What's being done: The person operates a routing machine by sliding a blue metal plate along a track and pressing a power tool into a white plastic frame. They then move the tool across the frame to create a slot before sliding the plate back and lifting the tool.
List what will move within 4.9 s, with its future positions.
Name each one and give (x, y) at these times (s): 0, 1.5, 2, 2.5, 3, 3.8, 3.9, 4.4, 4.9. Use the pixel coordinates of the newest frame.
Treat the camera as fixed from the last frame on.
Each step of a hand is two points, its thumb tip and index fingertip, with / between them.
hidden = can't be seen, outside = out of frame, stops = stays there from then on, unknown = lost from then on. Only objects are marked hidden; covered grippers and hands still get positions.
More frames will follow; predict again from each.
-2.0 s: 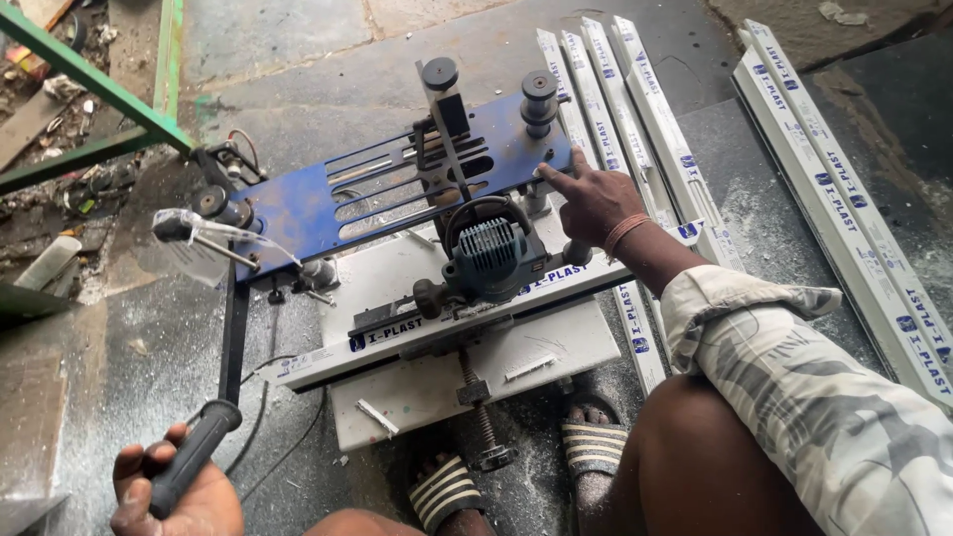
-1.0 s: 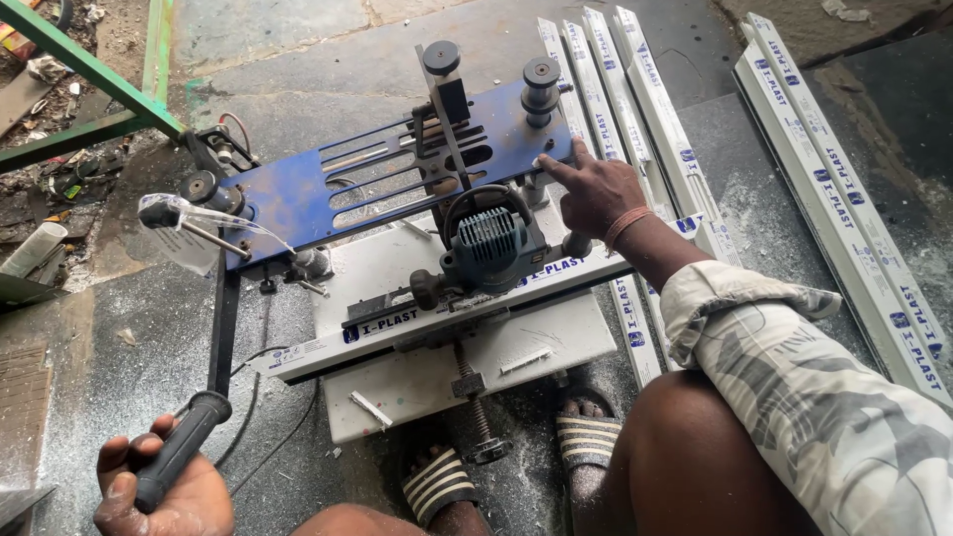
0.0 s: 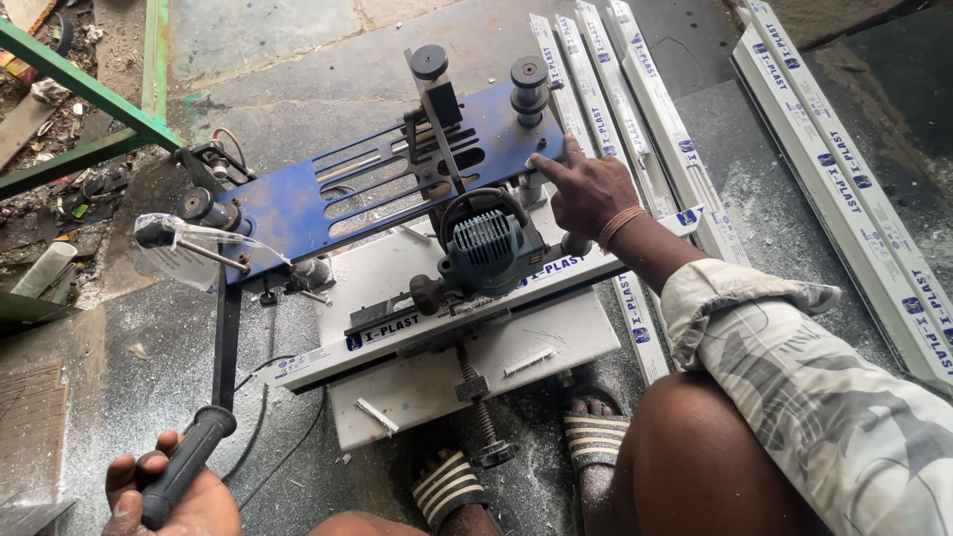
blue-grey router power tool: (482, 244) (482, 244) (482, 244) (486, 245) (487, 258) (488, 258) (487, 262) (484, 267) (472, 272)
black lever with rubber grip: (219, 411) (217, 414) (215, 411) (212, 413) (209, 418) (199, 425) (200, 426) (195, 430) (192, 434)
right hand: (563, 186)/(533, 155) (568, 184)/(536, 160) (571, 196)/(543, 161) (576, 199)/(577, 165) (567, 246)/(584, 233) (564, 237)/(586, 229) (562, 250)/(587, 232) (562, 256)/(585, 232) (555, 283)/(578, 253)

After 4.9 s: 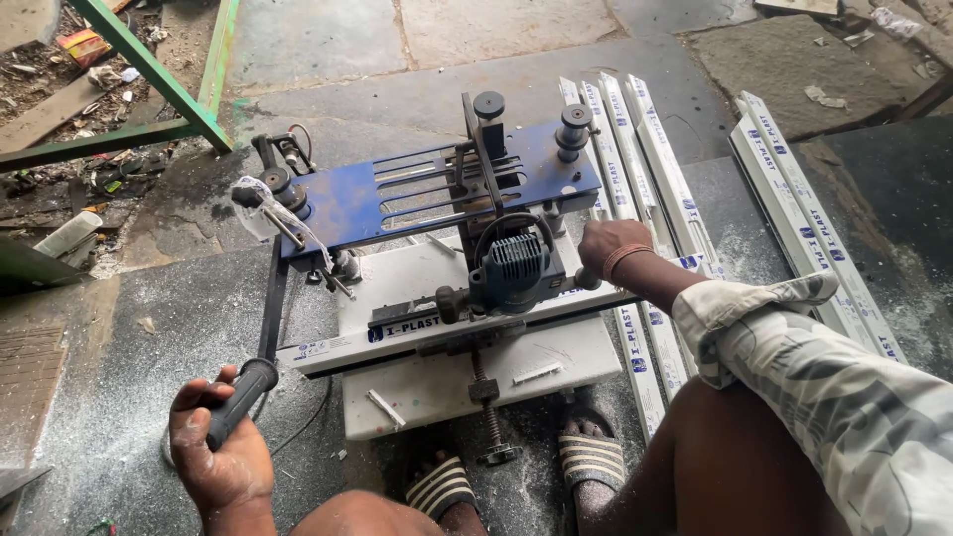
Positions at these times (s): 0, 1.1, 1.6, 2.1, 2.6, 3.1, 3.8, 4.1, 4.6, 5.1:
blue-grey router power tool: (515, 266) (496, 273) (485, 275) (472, 279) (468, 280) (469, 272) (473, 274) (471, 268) (489, 261) (522, 256)
left hand: (204, 413)/(202, 380) (209, 412)/(205, 380) (209, 410)/(206, 377) (213, 409)/(212, 378) (211, 409)/(212, 378) (214, 413)/(213, 381) (220, 416)/(218, 384) (220, 416)/(219, 384) (213, 412)/(225, 395) (214, 406)/(227, 399)
right hand: (584, 287)/(606, 264) (562, 259)/(581, 257) (554, 259)/(573, 258) (543, 259)/(558, 264) (537, 274)/(558, 260) (540, 268)/(556, 251) (542, 270)/(556, 251) (543, 264)/(555, 250) (556, 253)/(570, 257) (587, 259)/(604, 255)

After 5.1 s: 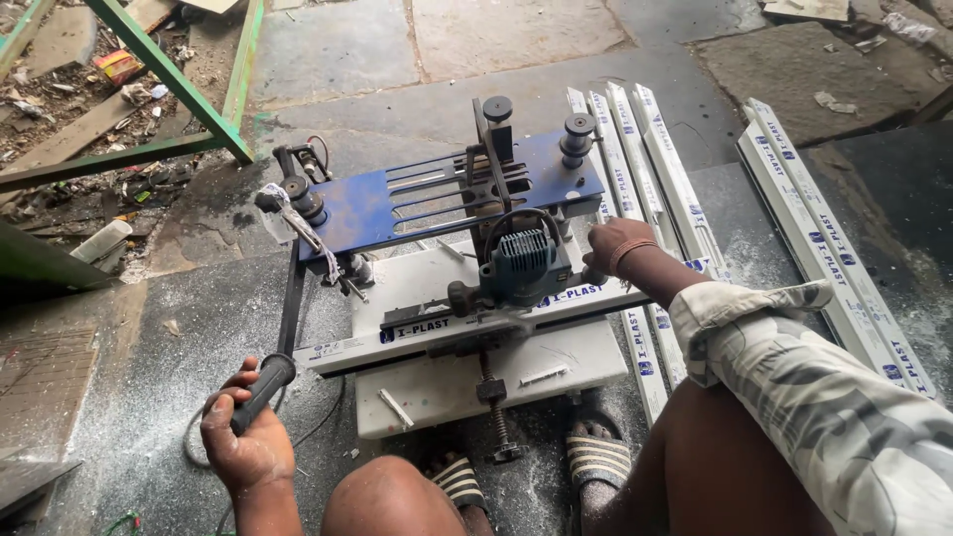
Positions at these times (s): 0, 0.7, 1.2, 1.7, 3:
blue-grey router power tool: (523, 262) (524, 266) (522, 265) (525, 271) (509, 276)
black lever with rubber grip: (280, 363) (280, 363) (283, 364) (268, 372) (261, 361)
left hand: (227, 402)/(239, 396) (224, 404)/(236, 392) (225, 403)/(246, 392) (216, 405)/(202, 371) (227, 404)/(231, 395)
right hand: (586, 264)/(602, 260) (591, 268)/(607, 262) (590, 276)/(603, 263) (580, 258)/(591, 259) (557, 258)/(574, 265)

